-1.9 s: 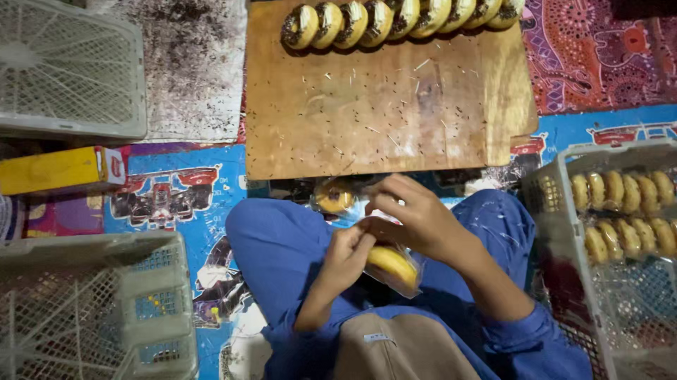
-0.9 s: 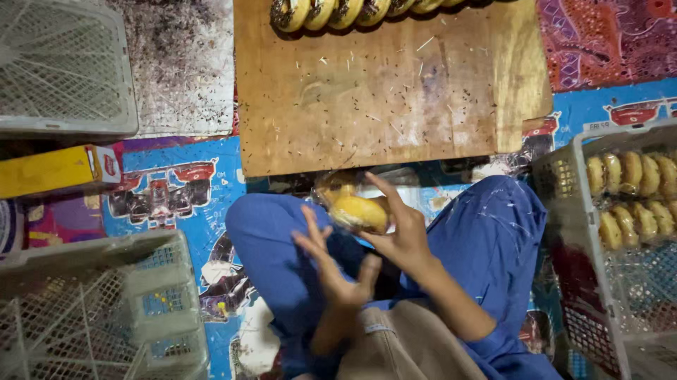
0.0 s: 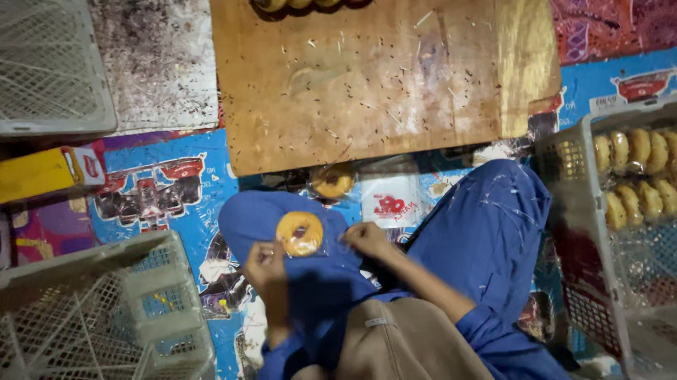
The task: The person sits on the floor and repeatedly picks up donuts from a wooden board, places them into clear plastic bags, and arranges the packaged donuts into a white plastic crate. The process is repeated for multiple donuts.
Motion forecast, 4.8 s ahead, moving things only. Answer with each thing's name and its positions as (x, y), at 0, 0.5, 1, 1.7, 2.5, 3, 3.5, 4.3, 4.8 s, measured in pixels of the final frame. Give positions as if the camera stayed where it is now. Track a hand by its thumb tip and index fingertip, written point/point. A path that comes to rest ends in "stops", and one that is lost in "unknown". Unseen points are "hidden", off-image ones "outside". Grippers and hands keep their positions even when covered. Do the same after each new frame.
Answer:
bagged donut: (299, 233) (335, 185) (331, 191) stops
chocolate and cheese donut: (270, 4) (270, 4) (270, 4) (270, 4) outside (332, 165) (336, 203) (404, 293) (374, 284)
clear plastic bag with red logo: (389, 203) (388, 209) (387, 207) (388, 216) (213, 204) (254, 167) (312, 204) (410, 307) (385, 287)
left hand: (278, 240)/(278, 249) (318, 184)/(307, 179) (359, 221)/(354, 213) (435, 260)/(445, 241) (187, 209)/(200, 196) (220, 176)/(243, 151) (299, 202)/(312, 162) (385, 253)/(393, 249) (364, 266)/(375, 253)
right hand: (345, 236)/(345, 239) (383, 203)/(378, 195) (384, 209)/(382, 201) (391, 253)/(380, 227) (280, 28)/outside (329, 187)/(343, 144) (327, 234)/(349, 179) (388, 270)/(387, 249) (424, 228)/(417, 216)

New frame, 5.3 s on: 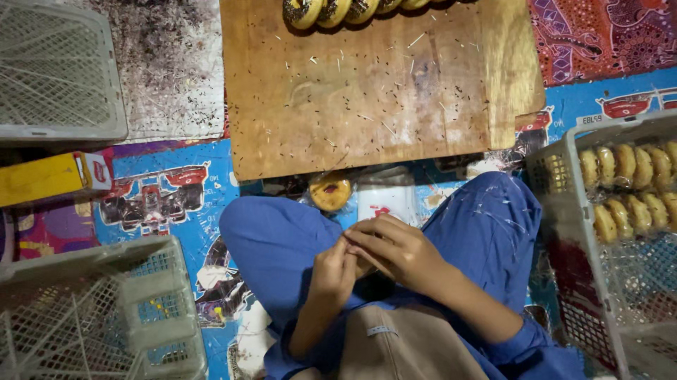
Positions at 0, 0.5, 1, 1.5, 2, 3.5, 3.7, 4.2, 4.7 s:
bagged donut: (330, 190) (330, 190) (330, 190) (330, 190) (330, 190) (526, 259) (589, 248) (601, 260) hidden
bagged donut: hidden hidden hidden hidden hidden (550, 239) (620, 230) (622, 256) hidden
chocolate and cheese donut: (363, 266) (318, 232) (344, 244) (308, 230) (300, 245) (509, 277) (568, 264) (583, 265) (562, 264)
clear plastic bag with red logo: (349, 254) (316, 231) (345, 247) (310, 233) (302, 247) (493, 280) (549, 267) hidden hidden
left hand: (350, 247)/(355, 230) (298, 227)/(296, 199) (307, 225)/(321, 209) (277, 227)/(283, 228) (282, 254)/(279, 262) (519, 280)/(517, 211) (561, 284)/(556, 195) (437, 207)/(430, 172) (358, 219)/(353, 200)
right hand: (361, 252)/(349, 230) (501, 200)/(500, 197) (343, 231)/(342, 200) (341, 210)/(334, 214) (320, 251)/(332, 228) (479, 295)/(537, 234) (525, 279)/(561, 236) (564, 275)/(602, 249) (542, 269)/(589, 247)

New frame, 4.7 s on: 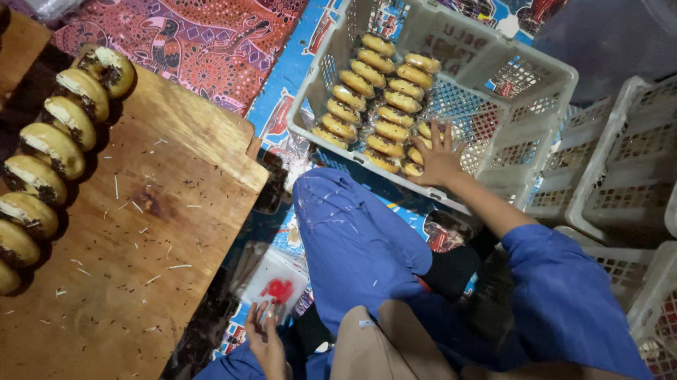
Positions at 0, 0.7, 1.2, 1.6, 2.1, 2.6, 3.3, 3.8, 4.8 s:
bagged donut: hidden (379, 174) (382, 169) (347, 183) (362, 241) (360, 251) (335, 220) (344, 231) (480, 119)
left hand: (270, 315)/(253, 305) (310, 263)/(299, 248) (305, 268)/(297, 255) (362, 221)/(322, 196) (358, 242)/(343, 219) (354, 249)/(344, 227) (320, 248)/(323, 252) (333, 254)/(335, 258) (390, 150)/(378, 144)
right hand: (410, 183)/(414, 137) (407, 176)/(413, 165) (398, 175)/(399, 174) (383, 169)/(385, 178) (362, 203)/(364, 206) (375, 217)/(362, 205) (369, 210)/(369, 211) (380, 213)/(386, 211) (488, 135)/(497, 116)

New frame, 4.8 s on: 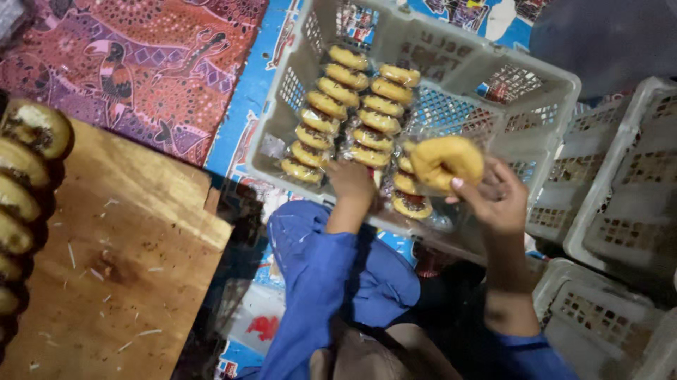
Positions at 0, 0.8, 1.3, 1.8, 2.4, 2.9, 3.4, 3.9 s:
bagged donut: (446, 164) (357, 190) (357, 188) (340, 187) hidden hidden hidden hidden
clear plastic bag with red logo: hidden hidden hidden hidden (260, 309) (248, 335) (178, 365) (200, 363)
left hand: (363, 174)/(350, 168) (351, 164)/(337, 155) (345, 165)/(337, 160) (347, 253)/(342, 243) (265, 319)/(236, 326) (226, 344)/(226, 335) outside outside
right hand: (457, 180)/(466, 155) (370, 200)/(356, 176) (366, 208)/(361, 201) (371, 198)/(363, 191) (247, 297)/(243, 291) (252, 323)/(248, 320) (234, 351)/(214, 330) outside

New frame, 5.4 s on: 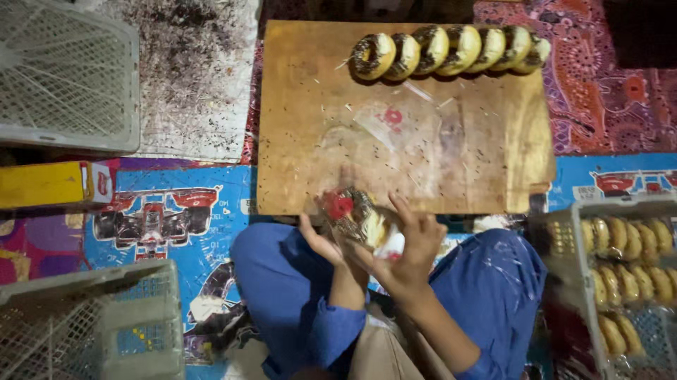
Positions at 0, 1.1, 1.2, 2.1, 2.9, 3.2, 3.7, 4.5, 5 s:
chocolate and cheese donut: (362, 220) (416, 327) (397, 312) (363, 322) (314, 270) (349, 232) (350, 226) stops
clear plastic bag with red logo: (341, 208) (422, 335) (412, 307) (364, 319) (316, 271) (349, 233) (350, 227) stops
clear plastic bag with red logo: (391, 118) (391, 118) (391, 118) (391, 118) (391, 118) (391, 118) (408, 128) (459, 260) (500, 227)
left hand: (299, 211)/(323, 184) (394, 302)/(389, 306) (381, 297)/(388, 280) (335, 273)/(340, 275) (293, 276)/(290, 284) (333, 232)/(326, 234) (356, 247)/(348, 236) (418, 243)/(425, 249) (475, 263)/(488, 239)
right hand: (347, 245)/(391, 198) (426, 317)/(419, 299) (435, 280)/(439, 269) (379, 267)/(353, 270) (337, 282)/(341, 282) (425, 150)/(428, 150) (429, 110)/(437, 112) (417, 281)/(423, 274) (438, 232)/(428, 199)

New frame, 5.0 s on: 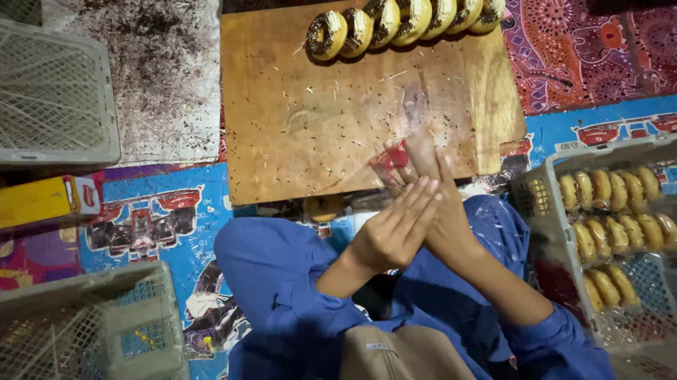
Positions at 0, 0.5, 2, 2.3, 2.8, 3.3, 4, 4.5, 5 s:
chocolate and cheese donut: (327, 35) (327, 35) (305, 52) (319, 156) (318, 209) (373, 272) (387, 311) (307, 234) (330, 273)
clear plastic bag with red logo: (397, 160) (410, 166) (223, 164) (267, 165) (309, 203) (371, 269) (398, 312) (306, 232) (331, 275)
left hand: (422, 217)/(430, 191) (427, 233)/(434, 214) (192, 180)/(221, 154) (240, 181)/(262, 155) (302, 204)/(319, 167) (348, 216)/(334, 195) (374, 276)/(366, 279) (282, 247)/(267, 218) (297, 249)/(307, 241)
right hand: (393, 196)/(378, 164) (389, 178)/(384, 145) (317, 83)/(328, 39) (333, 192)/(354, 155) (331, 232)/(338, 180) (381, 254)/(374, 246) (385, 279)/(374, 259) (441, 226)/(440, 181) (331, 263)/(328, 239)

